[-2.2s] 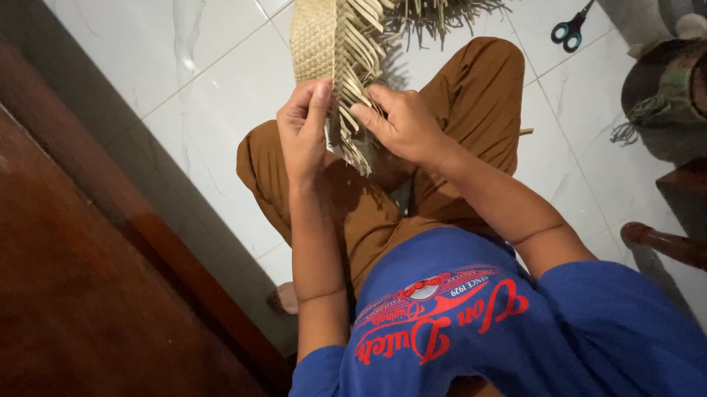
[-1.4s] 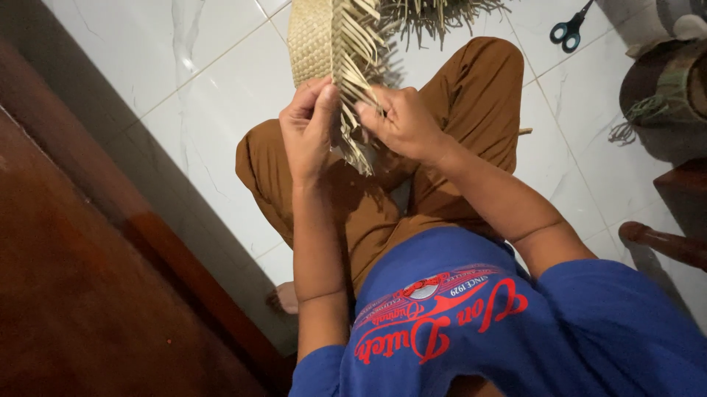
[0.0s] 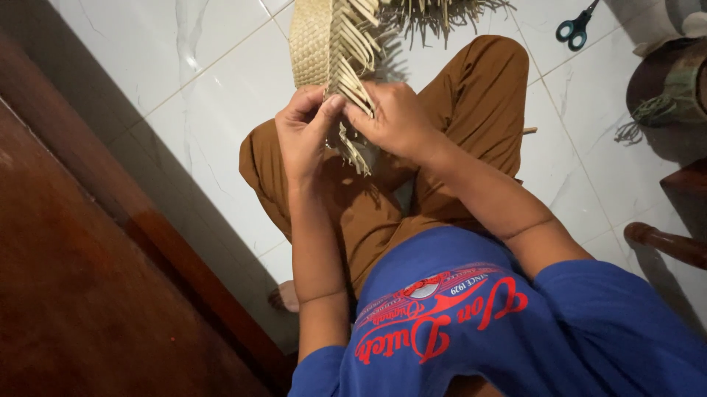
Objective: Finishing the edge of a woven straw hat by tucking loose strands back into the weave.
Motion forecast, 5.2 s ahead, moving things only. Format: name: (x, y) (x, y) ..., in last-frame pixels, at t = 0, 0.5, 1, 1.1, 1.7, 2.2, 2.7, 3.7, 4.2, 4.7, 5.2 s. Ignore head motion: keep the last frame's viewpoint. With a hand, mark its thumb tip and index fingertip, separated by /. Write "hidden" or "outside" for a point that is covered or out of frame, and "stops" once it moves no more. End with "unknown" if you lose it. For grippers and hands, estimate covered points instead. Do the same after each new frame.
woven straw hat: (336, 62) (338, 65) (338, 65) (339, 65) (337, 66) (341, 70) (337, 71) (343, 73) (340, 76) (342, 77) (347, 75)
left hand: (342, 103)/(337, 94) (349, 98)/(339, 95) (340, 87)/(336, 95) (334, 84)/(337, 101) (347, 98)/(342, 96) (339, 98)/(339, 74) (341, 98)/(335, 85) (339, 101)/(341, 97) (335, 101)/(337, 83) (333, 101)/(337, 85) (352, 117)/(335, 74)
right hand: (338, 112)/(358, 111) (342, 117)/(359, 110) (350, 119)/(374, 127) (348, 112)/(368, 126) (346, 111)/(352, 110) (349, 116)/(357, 111) (358, 118)/(364, 119) (385, 84)/(369, 58) (365, 87)/(361, 65) (351, 83)/(359, 60) (395, 54)/(403, 27)

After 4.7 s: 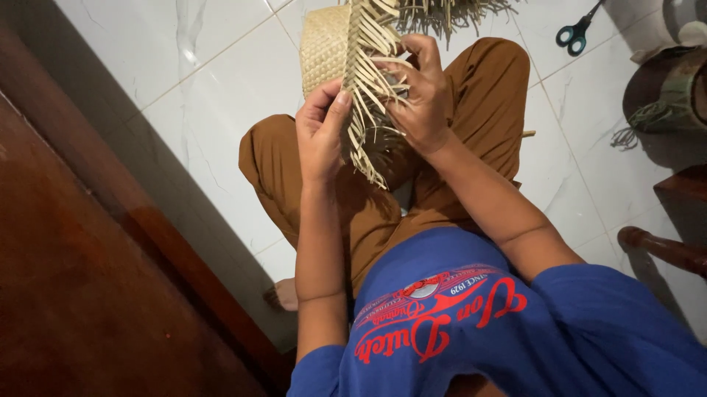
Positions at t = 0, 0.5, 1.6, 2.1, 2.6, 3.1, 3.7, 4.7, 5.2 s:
left hand: (344, 99)/(349, 83) (363, 116)/(347, 72) (351, 99)/(344, 80) (356, 91)/(352, 88) (345, 82)/(353, 85) (358, 97)/(357, 93) (353, 96)/(352, 92) (361, 97)/(360, 80) (352, 87)/(356, 82)
right hand: (363, 82)/(371, 58) (408, 54)/(418, 27) (363, 101)/(369, 107) (358, 117)/(372, 122) (363, 117)/(369, 113) (367, 115)/(376, 122) (390, 126)/(398, 131) (368, 103)/(372, 109) (372, 109)/(378, 114)

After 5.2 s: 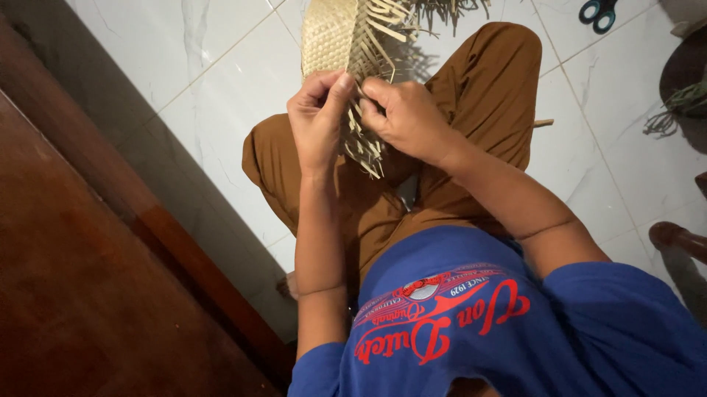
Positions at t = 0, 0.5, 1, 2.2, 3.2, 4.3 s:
left hand: (346, 82)/(350, 77) (354, 89)/(350, 83) (356, 95)/(342, 59) (341, 81)/(346, 65) (337, 66)/(345, 58) (346, 86)/(344, 77)
right hand: (369, 103)/(375, 108) (364, 109)/(364, 109) (378, 71)/(371, 82) (355, 96)/(368, 100) (367, 109)/(363, 105) (364, 105)/(368, 113)

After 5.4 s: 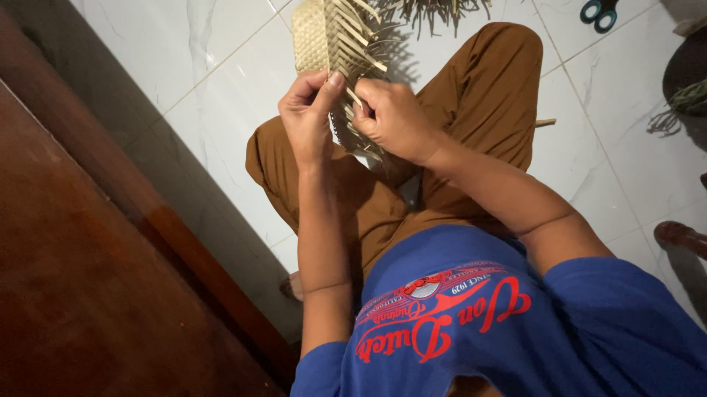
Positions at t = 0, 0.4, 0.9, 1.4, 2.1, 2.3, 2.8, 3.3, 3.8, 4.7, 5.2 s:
left hand: (335, 81)/(336, 77) (326, 81)/(336, 69) (338, 87)/(332, 79) (334, 82)/(331, 84) (345, 92)/(340, 74) (338, 84)/(340, 73) (338, 84)/(340, 71) (343, 83)/(337, 84) (345, 92)/(344, 72) (337, 99)/(335, 87) (324, 95)/(329, 86)
right hand: (358, 107)/(367, 110) (349, 102)/(353, 101) (357, 106)/(373, 114) (366, 101)/(376, 105) (368, 57)/(369, 42) (359, 62)/(368, 56) (369, 60)/(367, 41) (361, 53)/(375, 54) (389, 27)/(390, 14) (342, 114)/(351, 112) (338, 107)/(347, 114)

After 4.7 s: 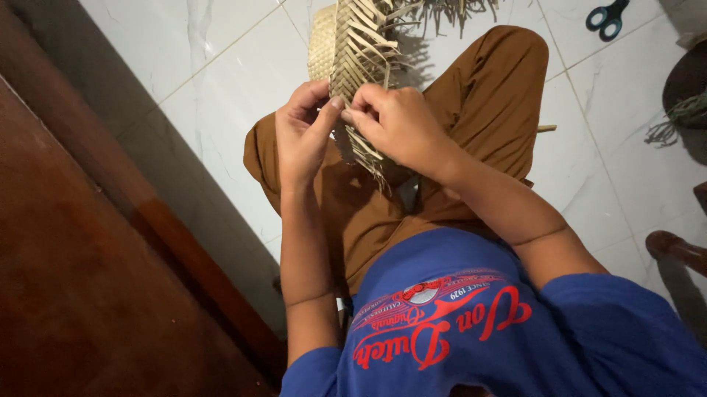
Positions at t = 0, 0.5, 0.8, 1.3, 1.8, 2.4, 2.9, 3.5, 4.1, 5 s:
left hand: (345, 100)/(344, 87) (333, 95)/(338, 87) (340, 94)/(334, 94) (324, 87)/(326, 96) (321, 87)/(331, 74) (334, 89)/(335, 82) (315, 77)/(330, 67) (333, 86)/(331, 77) (341, 91)/(338, 81) (334, 77)/(341, 88)
right hand: (349, 115)/(358, 113) (346, 108)/(355, 116) (346, 121)/(364, 124) (365, 120)/(373, 123) (352, 112)/(369, 115) (351, 109)/(354, 113) (349, 105)/(351, 104) (355, 118)/(360, 121) (350, 105)/(358, 110) (355, 110)/(358, 112)

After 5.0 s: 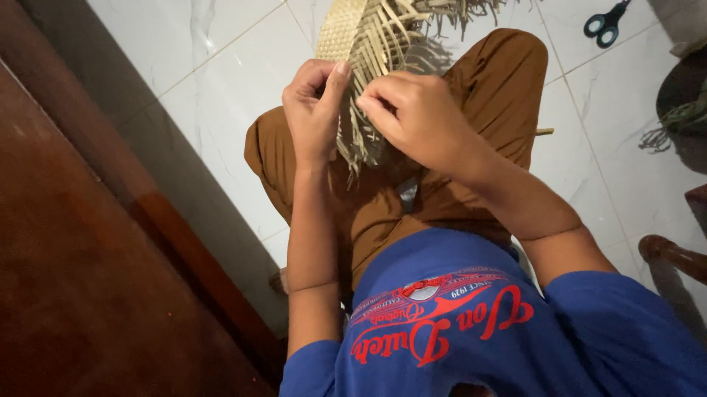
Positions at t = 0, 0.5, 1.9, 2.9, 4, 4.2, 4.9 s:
woven straw hat: (363, 61) (363, 59) (355, 58) (358, 56) (355, 55) stops
left hand: (344, 68)/(350, 80) (352, 79)/(345, 69) (337, 75)/(339, 73) (344, 76)/(345, 70) (343, 74)/(343, 65) (322, 64)/(341, 57) (331, 67)/(336, 65)
right hand: (365, 102)/(368, 104) (361, 98)/(367, 106) (370, 109)/(375, 112) (359, 91)/(365, 94) (366, 99)/(368, 100) (358, 89)/(367, 100) (379, 99)/(386, 117)

